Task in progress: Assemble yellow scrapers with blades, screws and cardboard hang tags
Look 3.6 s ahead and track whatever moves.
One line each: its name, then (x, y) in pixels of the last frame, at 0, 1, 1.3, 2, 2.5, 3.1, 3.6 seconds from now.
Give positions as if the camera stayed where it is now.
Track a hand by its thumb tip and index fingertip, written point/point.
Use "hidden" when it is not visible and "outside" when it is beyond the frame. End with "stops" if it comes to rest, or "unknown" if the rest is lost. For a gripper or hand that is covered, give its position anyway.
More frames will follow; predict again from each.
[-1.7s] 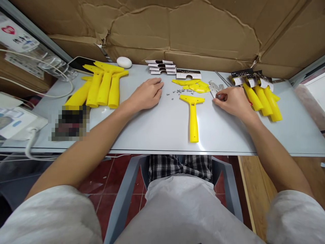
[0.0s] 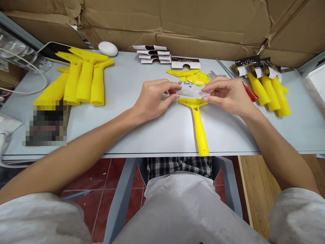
metal scraper blade: (192, 91) (192, 100) (192, 99) (194, 99) stops
left hand: (180, 94)/(181, 91) (179, 101)/(182, 101) (179, 103)/(183, 100) (178, 101)/(183, 101) (176, 98)/(180, 97) (176, 99)/(182, 92) (172, 121)/(172, 106)
right hand: (198, 100)/(199, 92) (201, 104)/(201, 102) (202, 105)/(202, 102) (205, 104)/(203, 101) (206, 101)/(202, 92) (206, 102)/(201, 91) (208, 121)/(208, 104)

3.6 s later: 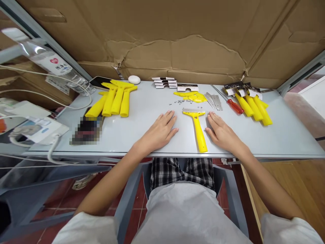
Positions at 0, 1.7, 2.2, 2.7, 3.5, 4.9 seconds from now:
yellow plastic cover plate: hidden hidden (191, 94) (203, 92) (195, 99) (193, 108)
right hand: (206, 129)/(206, 116) (209, 105)/(209, 107) (209, 97)/(205, 97) (197, 96)/(196, 95) (196, 104)/(197, 99) (201, 109)/(203, 109)

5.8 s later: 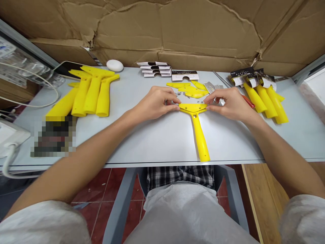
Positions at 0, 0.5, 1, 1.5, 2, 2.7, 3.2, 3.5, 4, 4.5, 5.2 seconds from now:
left hand: (180, 108)/(181, 106) (179, 107)/(181, 106) (178, 108)/(182, 108) (180, 110)/(183, 107) (181, 110)/(183, 110) (178, 105)/(180, 106) (172, 126)/(171, 115) (171, 126)/(170, 112) stops
right hand: (204, 107)/(204, 104) (207, 107)/(204, 104) (206, 107)/(203, 105) (204, 111)/(200, 108) (202, 111)/(200, 110) (203, 106)/(200, 108) (210, 123)/(209, 108) (209, 125)/(210, 109) stops

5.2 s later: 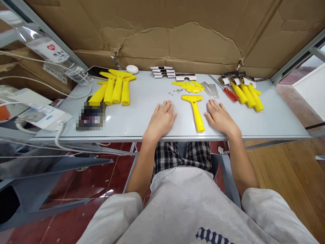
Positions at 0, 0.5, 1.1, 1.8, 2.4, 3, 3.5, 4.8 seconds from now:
small metal screw: hidden hidden (174, 92) (181, 91) (188, 92) (188, 92) (188, 92) (187, 98)
left hand: (174, 113)/(172, 105) (172, 93)/(175, 94) (168, 94)/(172, 96) (177, 93)/(180, 95) (188, 92)/(186, 93) (190, 93)/(187, 93) (190, 92)/(187, 92) (188, 100)/(187, 98)
right hand: (206, 113)/(207, 103) (204, 91)/(207, 92) (202, 88)/(201, 88) (200, 88)/(195, 88) (187, 92)/(188, 94) (185, 92)/(189, 94) (187, 91)/(189, 93) (187, 100)/(189, 97)

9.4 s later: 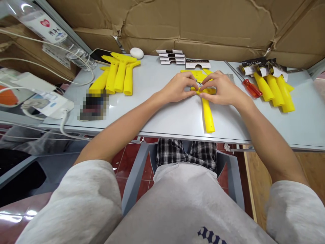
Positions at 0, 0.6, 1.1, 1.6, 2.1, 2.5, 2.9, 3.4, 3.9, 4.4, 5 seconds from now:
left hand: (200, 94)/(199, 92) (200, 94)/(198, 92) (199, 93)/(197, 91) (198, 92)/(196, 90) (189, 85)/(194, 74) (186, 105)/(186, 88) (181, 105)/(182, 97) (184, 109)/(183, 97) stops
right hand: (198, 94)/(200, 91) (198, 95)/(199, 91) (198, 95)/(200, 91) (198, 94)/(200, 90) (208, 84)/(211, 72) (220, 106)/(222, 91) (222, 107)/(224, 95) (219, 109)/(222, 96) stops

